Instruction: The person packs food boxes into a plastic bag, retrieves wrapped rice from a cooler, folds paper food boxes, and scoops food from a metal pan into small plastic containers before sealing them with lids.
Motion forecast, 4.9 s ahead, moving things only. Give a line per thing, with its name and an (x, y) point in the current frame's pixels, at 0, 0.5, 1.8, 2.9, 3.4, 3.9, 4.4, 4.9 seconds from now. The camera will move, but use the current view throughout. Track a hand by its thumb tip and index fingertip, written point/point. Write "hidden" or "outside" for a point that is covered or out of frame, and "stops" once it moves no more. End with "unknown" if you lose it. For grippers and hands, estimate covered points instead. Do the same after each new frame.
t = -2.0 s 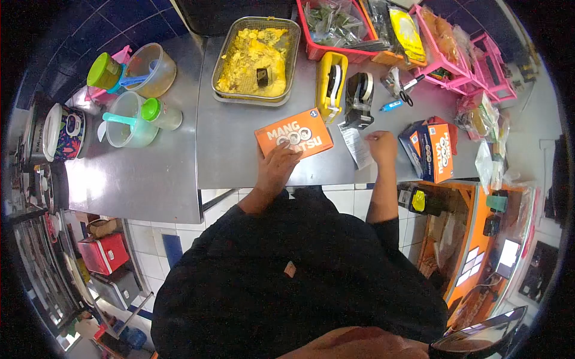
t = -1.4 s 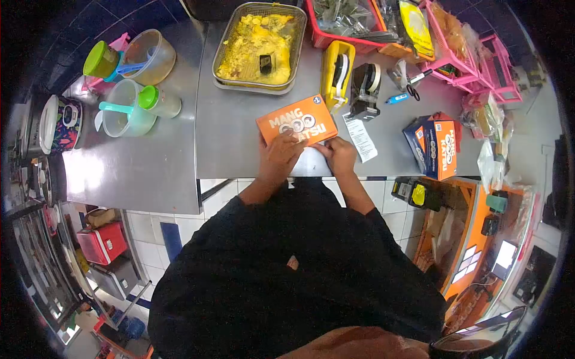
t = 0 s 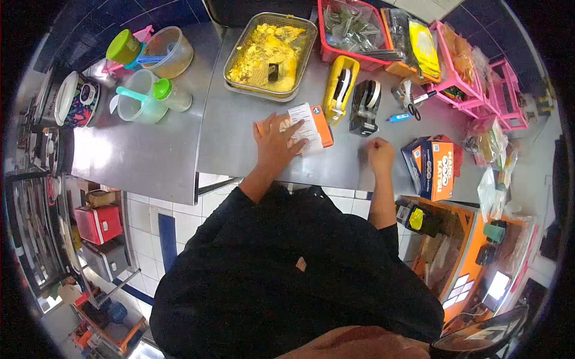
orange food box: (294, 131) (292, 133) (290, 128) (461, 190) (449, 165) stops
white paper receipt: (305, 128) (306, 132) (301, 123) (462, 192) (461, 175) stops
left hand: (304, 142)/(300, 123) (306, 148)/(302, 124) (305, 148)/(295, 120) (446, 204)/(473, 182) (486, 228)/(500, 210) (483, 202)/(484, 201) (484, 206)/(487, 200) (485, 199)/(485, 198)
right hand: (365, 142)/(369, 145) (318, 131)/(330, 126) (295, 139)/(304, 135) (411, 251)/(412, 253) (428, 274)/(427, 275) (453, 268)/(453, 268) (488, 282)/(488, 284) (496, 285)/(497, 288)

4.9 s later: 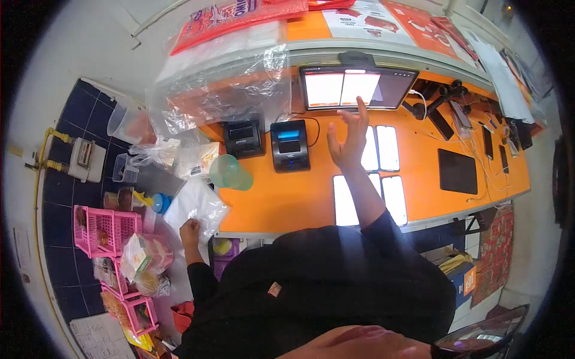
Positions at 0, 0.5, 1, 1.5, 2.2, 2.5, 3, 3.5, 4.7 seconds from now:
clear plastic carrier bag: (197, 207) (184, 208) (161, 225) (153, 282) (209, 335) (217, 343) outside outside outside
left hand: (199, 223)/(197, 223) (160, 218)/(151, 215) (109, 219)/(108, 212) (195, 236)/(191, 241) (219, 320)/(201, 336) (230, 341)/(212, 344) outside outside outside
right hand: (333, 125)/(340, 112) (334, 134)/(340, 122) (295, 167)/(297, 158) (241, 236)/(211, 208) (231, 315)/(222, 327) (237, 350)/(232, 355) (206, 351)/(203, 353) outside outside

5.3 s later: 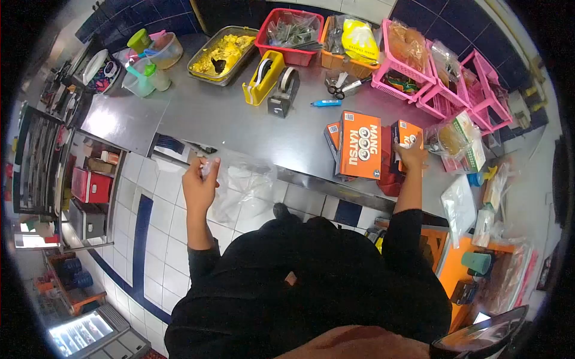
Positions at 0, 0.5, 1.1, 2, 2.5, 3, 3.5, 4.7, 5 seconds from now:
orange food box: (408, 144) (408, 148) (408, 148) (408, 148) (408, 148) (401, 147) (381, 92) (287, 106) (287, 106)
orange food box: (361, 145) (339, 142) (320, 152) (277, 140) (288, 133) (298, 126) (286, 125) hidden hidden
orange food box: (333, 138) (333, 138) (333, 138) (352, 119) (259, 136) (288, 104) (277, 100) hidden hidden
white paper receipt: (397, 151) (410, 154) (410, 154) (410, 154) (410, 154) (402, 152) (409, 115) (295, 100) (295, 100)
clear plastic carrier bag: (241, 188) (237, 186) (316, 212) (260, 137) (236, 114) (283, 97) (270, 96) (308, 62) (308, 62)
yellow pack of plastic gloves: (359, 40) (359, 40) (359, 40) (359, 40) (359, 40) (359, 40) (359, 40) (354, 32) (354, 16)
left hand: (218, 159)/(211, 166) (209, 125)/(220, 126) (319, 257)/(325, 257) (227, 131)/(224, 107) (220, 113)/(224, 79) (238, 100)/(245, 82) (249, 101)/(250, 67) (234, 48)/(232, 45) (344, 40)/outside
right hand: (396, 148)/(424, 135) (336, 142)/(339, 108) (324, 136)/(314, 140) (351, 119)/(371, 101) (255, 158)/(250, 127) (390, 117)/(407, 102) (407, 73)/(380, 62) (368, 30)/(372, 29) (369, 40)/(373, 36)

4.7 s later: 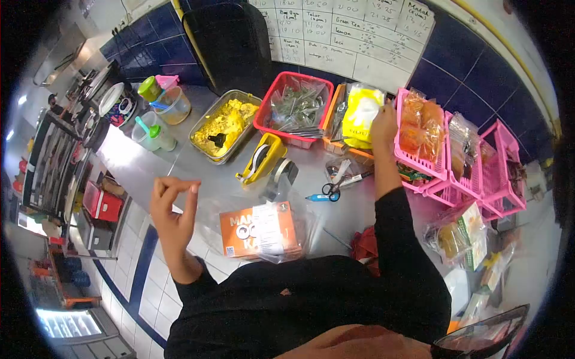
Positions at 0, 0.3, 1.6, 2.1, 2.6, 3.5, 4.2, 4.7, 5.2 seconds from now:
yellow pack of plastic gloves: (362, 114) (352, 121) (351, 192) (352, 193) (346, 201) (337, 221) (340, 201) (343, 211) (336, 209)
clear disposable gloves: hidden hidden hidden hidden hidden hidden hidden (384, 185) (440, 179)
left hand: (199, 191)/(197, 187) (322, 183)/(297, 121) (333, 202)/(339, 195) (333, 204)/(340, 199) (349, 212)/(348, 175) (347, 239)/(354, 192) (350, 209)/(347, 177) (352, 218)/(352, 193) (346, 214)/(348, 187)
right hand: (378, 111)/(383, 109) (366, 156)/(371, 152) (364, 234)/(369, 201) (363, 204)/(367, 185) (367, 203)/(368, 195) (374, 197)/(376, 196) (381, 187)/(385, 181) (393, 182)/(399, 176) (492, 177)/(486, 165)

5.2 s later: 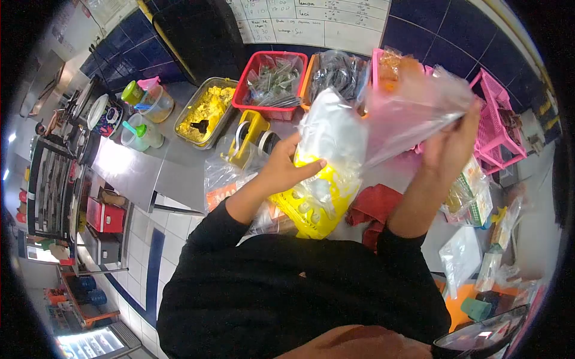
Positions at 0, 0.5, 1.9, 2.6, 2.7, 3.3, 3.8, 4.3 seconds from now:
clear plastic carrier bag: (234, 188) (234, 188) (234, 188) (234, 188) (234, 188) (234, 188) (234, 188) (197, 223)
yellow pack of plastic gloves: (322, 171) (322, 174) (322, 172) (311, 164) (300, 144) (344, 82) stops
clear disposable gloves: (418, 112) (390, 136) (383, 132) (435, 124) (459, 138) (383, 155) (312, 146) (201, 224)
left hand: (324, 165)/(322, 139) (327, 171)/(326, 142) (322, 167)/(320, 139) (310, 152)/(314, 132) (301, 129)/(301, 112) (386, 164)/(390, 144) (252, 192)/(225, 166) (180, 202)/(180, 197)
right hand: (475, 101)/(465, 89) (363, 129)/(369, 119) (357, 123)/(357, 113) (500, 137)/(495, 120) (517, 163)/(515, 147) (428, 133)/(421, 131) (323, 137)/(325, 125) (213, 230)/(200, 225)

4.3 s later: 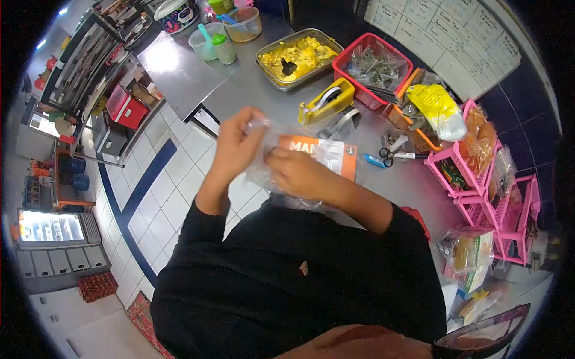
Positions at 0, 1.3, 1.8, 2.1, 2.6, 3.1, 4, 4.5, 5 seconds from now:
orange food box: (316, 162) (332, 165) (333, 190) (329, 191) (336, 205) (329, 187) (324, 205) (340, 196) (325, 208)
white paper receipt: (330, 158) (348, 168) (350, 192) (346, 195) (355, 214) (347, 194) (334, 215) (351, 202) (334, 213)
clear plastic carrier bag: (301, 166) (333, 162) (335, 186) (332, 190) (339, 201) (337, 187) (325, 199) (344, 187) (322, 203)
left hand: (264, 130)/(265, 124) (318, 117)/(326, 99) (293, 138)/(304, 112) (319, 165)/(323, 166) (317, 152)/(328, 164) (333, 163)/(339, 137) (324, 192)/(343, 180) (357, 180)/(371, 148) (345, 201)/(366, 195)
right hand: (278, 175)/(265, 164) (405, 206)/(410, 199) (384, 186)/(393, 179) (380, 190)/(366, 186) (381, 218)/(370, 204) (374, 193)/(387, 181) (337, 175)/(333, 163) (366, 154)/(360, 144) (317, 177)/(314, 160)

